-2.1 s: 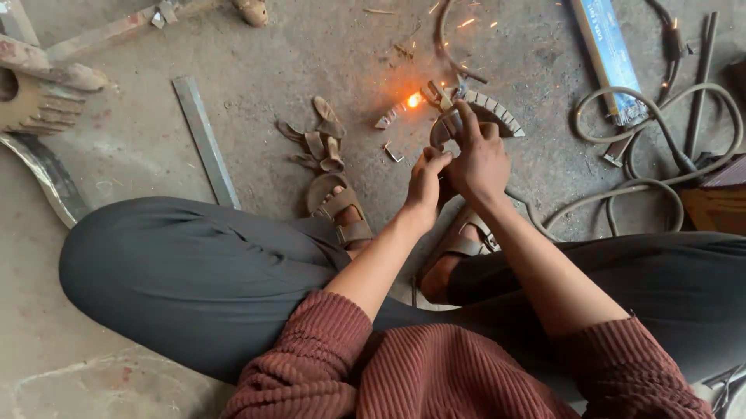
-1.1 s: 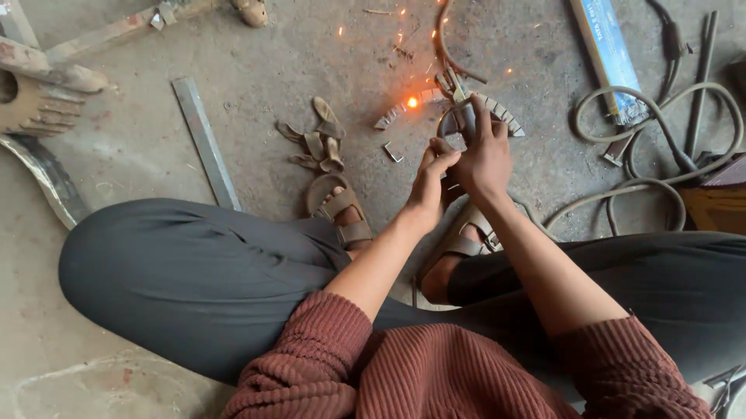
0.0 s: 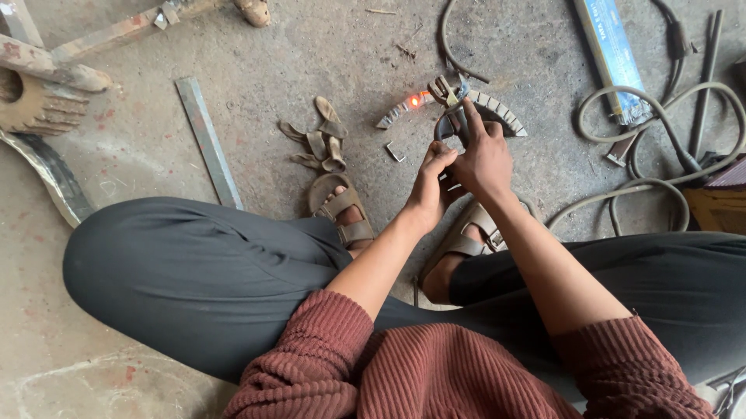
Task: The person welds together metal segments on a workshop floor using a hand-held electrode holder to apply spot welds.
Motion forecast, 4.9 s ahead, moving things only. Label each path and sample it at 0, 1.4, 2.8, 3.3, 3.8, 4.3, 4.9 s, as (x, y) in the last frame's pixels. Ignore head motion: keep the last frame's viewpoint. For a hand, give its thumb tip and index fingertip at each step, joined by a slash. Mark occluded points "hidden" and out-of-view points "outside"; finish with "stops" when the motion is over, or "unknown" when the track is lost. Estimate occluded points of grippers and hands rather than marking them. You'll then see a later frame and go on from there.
left hand: (452, 154)/(447, 154) (448, 152)/(450, 137) (448, 153)/(451, 136) (449, 152)/(456, 147) (449, 151)/(450, 138) stops

